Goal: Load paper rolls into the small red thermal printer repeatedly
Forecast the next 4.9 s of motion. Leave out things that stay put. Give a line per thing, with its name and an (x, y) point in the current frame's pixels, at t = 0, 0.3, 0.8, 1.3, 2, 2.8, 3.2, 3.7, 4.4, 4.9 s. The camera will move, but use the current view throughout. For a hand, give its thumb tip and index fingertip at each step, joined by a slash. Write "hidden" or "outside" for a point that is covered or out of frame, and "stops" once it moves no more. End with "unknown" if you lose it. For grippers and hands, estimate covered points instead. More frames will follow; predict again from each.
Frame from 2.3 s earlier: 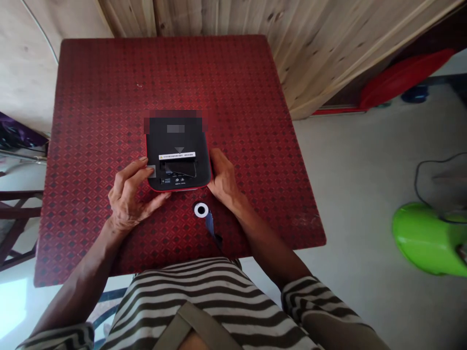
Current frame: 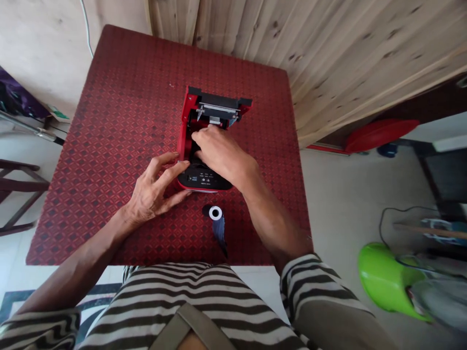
thinner black paper roll with white end: (202, 147) (201, 145) (252, 162) stops
thicker black paper roll with white end: (215, 213) (215, 213) (215, 213) (215, 213) (246, 204) (201, 151) (202, 156) (206, 153) hidden hidden
left hand: (189, 191)/(189, 163) (190, 191)/(189, 163) (192, 191)/(191, 162) (191, 190)/(188, 161) (192, 191)/(190, 162) (189, 193)/(189, 164) (189, 192)/(189, 163) (214, 100)/(203, 41) (206, 195)/(217, 156) (203, 198)/(213, 156)
right hand: (203, 146)/(194, 147) (202, 147)/(196, 144) (245, 164)/(250, 158) (240, 206)/(234, 193) (228, 211)/(224, 189) (202, 154)/(198, 156) (207, 152)/(191, 150) (209, 166)/(201, 171) (211, 174)/(203, 174) (215, 177)/(211, 166)

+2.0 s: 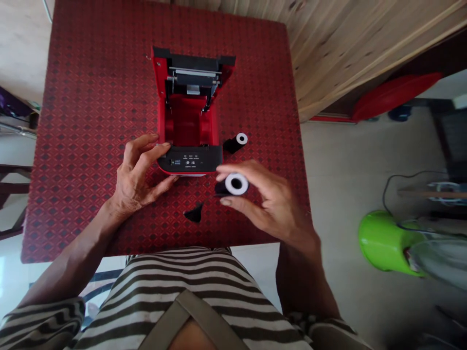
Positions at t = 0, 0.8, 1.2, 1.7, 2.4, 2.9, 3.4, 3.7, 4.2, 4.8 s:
thicker black paper roll with white end: (233, 185) (186, 133) (184, 137) (186, 133) hidden hidden hidden hidden hidden hidden
left hand: (178, 178)/(170, 145) (176, 179)/(170, 148) (175, 179)/(169, 146) (181, 64)/outside (190, 180)/(198, 135) (188, 183)/(193, 135) (174, 173)/(164, 148) (175, 173)/(161, 148) (175, 174)/(163, 150) (177, 173)/(161, 152)
right hand: (216, 194)/(210, 171) (187, 137)/(184, 139) (189, 132)/(171, 132) (190, 147)/(184, 154) (193, 156)/(186, 158) (197, 159)/(191, 148) (208, 159)/(216, 144) stops

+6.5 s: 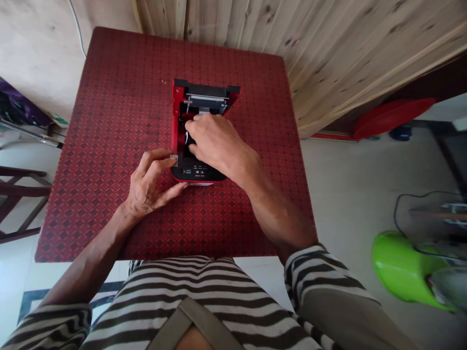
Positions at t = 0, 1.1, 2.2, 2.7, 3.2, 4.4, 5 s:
thinner black paper roll with white end: (246, 152) (246, 152) (194, 141) (197, 143) (194, 145) (198, 143) hidden
thicker black paper roll with white end: (192, 138) (205, 212) stops
left hand: (185, 184)/(177, 161) (185, 184)/(176, 158) (186, 185)/(180, 159) (188, 186)/(181, 162) (189, 187)/(180, 160) (186, 114)/(163, 65) (196, 174)/(201, 139)
right hand: (195, 140)/(187, 136) (210, 218)/(212, 203) (201, 148)/(193, 141) (201, 145)/(195, 148) (201, 146)/(197, 152) (200, 156)/(195, 165) (204, 165)/(195, 166)

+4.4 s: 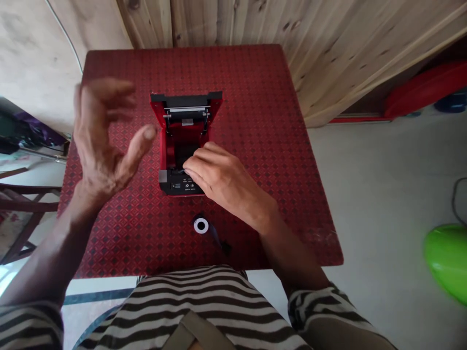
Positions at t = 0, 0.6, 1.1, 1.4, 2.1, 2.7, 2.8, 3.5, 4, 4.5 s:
thinner black paper roll with white end: (185, 155) hidden hidden hidden hidden hidden hidden (182, 156) (183, 148) (259, 145)
left hand: (157, 135)/(132, 88) (183, 189)/(187, 152) (186, 212)/(187, 160) (187, 208)/(185, 156) (179, 200)/(164, 173) stops
right hand: (189, 168)/(186, 177) (193, 177)/(184, 178) (192, 176)/(184, 179) (202, 180)/(192, 173) (218, 181)/(209, 175) (218, 181)/(210, 177) (218, 180)/(210, 176) (187, 151)/(181, 153) (184, 151)/(179, 148) (253, 151)/(260, 140)

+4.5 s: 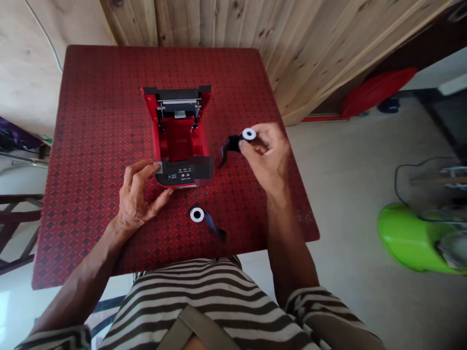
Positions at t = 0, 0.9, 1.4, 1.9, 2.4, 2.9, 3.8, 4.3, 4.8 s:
thinner black paper roll with white end: (247, 137) (237, 151) stops
thicker black paper roll with white end: (197, 215) (197, 215) (204, 202) (180, 148) (183, 153) (179, 154) hidden hidden hidden
left hand: (173, 191)/(160, 165) (175, 192)/(160, 165) (173, 192)/(159, 166) (173, 192)/(161, 166) (173, 192)/(161, 166) (167, 154)/(146, 104) (176, 197)/(176, 152) (178, 195)/(177, 152) (176, 193)/(160, 160)
right hand: (242, 143)/(248, 133) (206, 209)/(191, 197) (202, 216)/(193, 199) (184, 148)/(182, 156) (181, 145)/(180, 149) (179, 164)/(177, 171) (183, 169)/(175, 177) (180, 173)/(175, 177) (221, 179)/(219, 171)

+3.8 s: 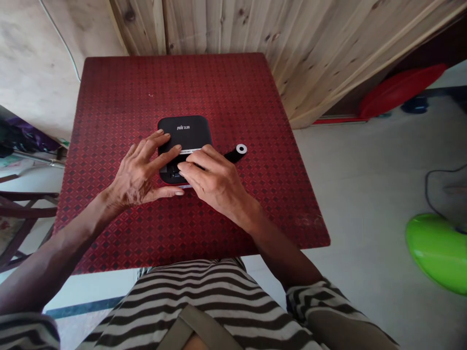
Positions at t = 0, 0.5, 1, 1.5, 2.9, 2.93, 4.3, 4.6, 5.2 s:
thicker black paper roll with white end: hidden hidden hidden hidden hidden hidden (180, 156) (185, 150) (183, 140)
left hand: (179, 195)/(180, 152) (181, 193)/(181, 152) (179, 191)/(164, 159) (178, 189)/(166, 161) (178, 187)/(166, 164) stops
right hand: (185, 168)/(178, 176) (182, 171)/(178, 176) (223, 178)/(221, 171) (208, 183)/(205, 167) (207, 184)/(207, 165) (208, 183)/(207, 166) (176, 139)/(176, 147) (179, 149)/(178, 145) (184, 150)/(186, 143)

